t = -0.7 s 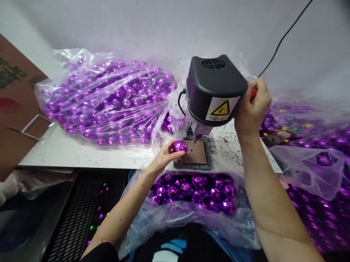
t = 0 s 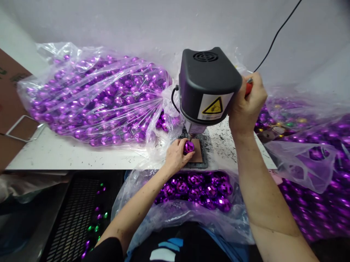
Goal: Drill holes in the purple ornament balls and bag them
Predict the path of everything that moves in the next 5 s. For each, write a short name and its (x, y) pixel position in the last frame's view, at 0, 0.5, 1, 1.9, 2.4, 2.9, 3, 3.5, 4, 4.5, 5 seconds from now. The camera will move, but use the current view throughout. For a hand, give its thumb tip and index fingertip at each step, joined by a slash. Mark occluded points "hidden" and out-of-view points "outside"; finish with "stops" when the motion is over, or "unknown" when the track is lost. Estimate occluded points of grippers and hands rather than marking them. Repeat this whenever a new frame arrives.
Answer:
shiny purple ornament ball: hidden hidden hidden hidden hidden hidden hidden hidden hidden (161, 123) (178, 151)
drill press lever with red knob: (248, 88) (248, 89) (241, 138) (234, 144) (233, 147) (251, 119) (252, 103) (250, 98) (249, 96) (249, 89) (250, 89)
left hand: (192, 151)/(188, 141) (194, 151)/(190, 141) (193, 150)/(189, 142) (194, 151)/(190, 142) (194, 151)/(190, 142) (194, 151)/(190, 140) (194, 151)/(190, 140) (187, 192)/(188, 176) (170, 151)/(173, 151) (163, 128)/(162, 120) (179, 147)/(179, 146)
right hand: (246, 74)/(241, 92) (243, 73)/(240, 93) (230, 131)/(232, 130) (224, 139)/(227, 133) (222, 141)/(223, 136) (239, 114)/(236, 113) (243, 94)/(240, 100) (241, 83)/(240, 98) (240, 83)/(240, 98) (237, 74)/(238, 89) (237, 76)/(237, 89)

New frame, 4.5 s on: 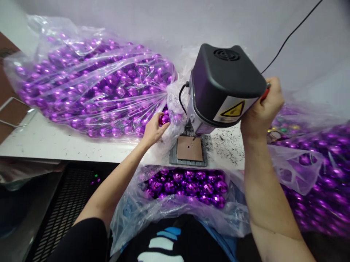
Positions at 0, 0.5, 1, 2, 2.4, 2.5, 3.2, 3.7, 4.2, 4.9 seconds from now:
shiny purple ornament ball: (165, 119) (181, 148) (188, 143) (192, 145) (192, 146) (192, 146) (192, 146) (192, 146) (189, 154) hidden
drill press lever with red knob: (265, 93) (265, 93) (264, 92) (266, 114) (247, 145) (247, 146) (240, 149) (233, 150) (264, 92) (258, 90)
left hand: (167, 124)/(166, 116) (183, 145)/(182, 143) (191, 147)/(188, 136) (196, 148)/(191, 139) (196, 148)/(192, 139) (196, 148)/(192, 139) (197, 148)/(191, 139) (197, 149)/(191, 139) (193, 160)/(189, 145) (181, 187)/(180, 180)
right hand: (256, 77)/(252, 92) (254, 79)/(251, 92) (267, 77)/(250, 92) (258, 105)/(253, 107) (237, 138)/(239, 135) (235, 139)/(239, 136) (231, 144)/(235, 140) (225, 145)/(227, 142) (264, 80)/(240, 92) (222, 176)/(229, 168)

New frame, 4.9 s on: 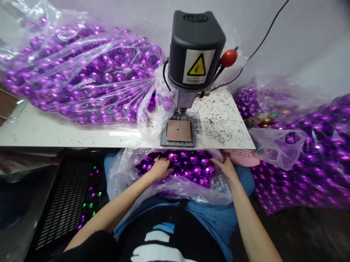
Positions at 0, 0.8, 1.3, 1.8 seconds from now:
open clear plastic bag of purple balls: (176, 175) (176, 178) (176, 183) hidden
left hand: (172, 168)/(172, 163) (134, 148)/(129, 136) (133, 150)/(128, 142) (145, 170)/(134, 154)
right hand: (210, 157)/(218, 150) (224, 159)/(224, 154) (227, 160)/(229, 156) unknown

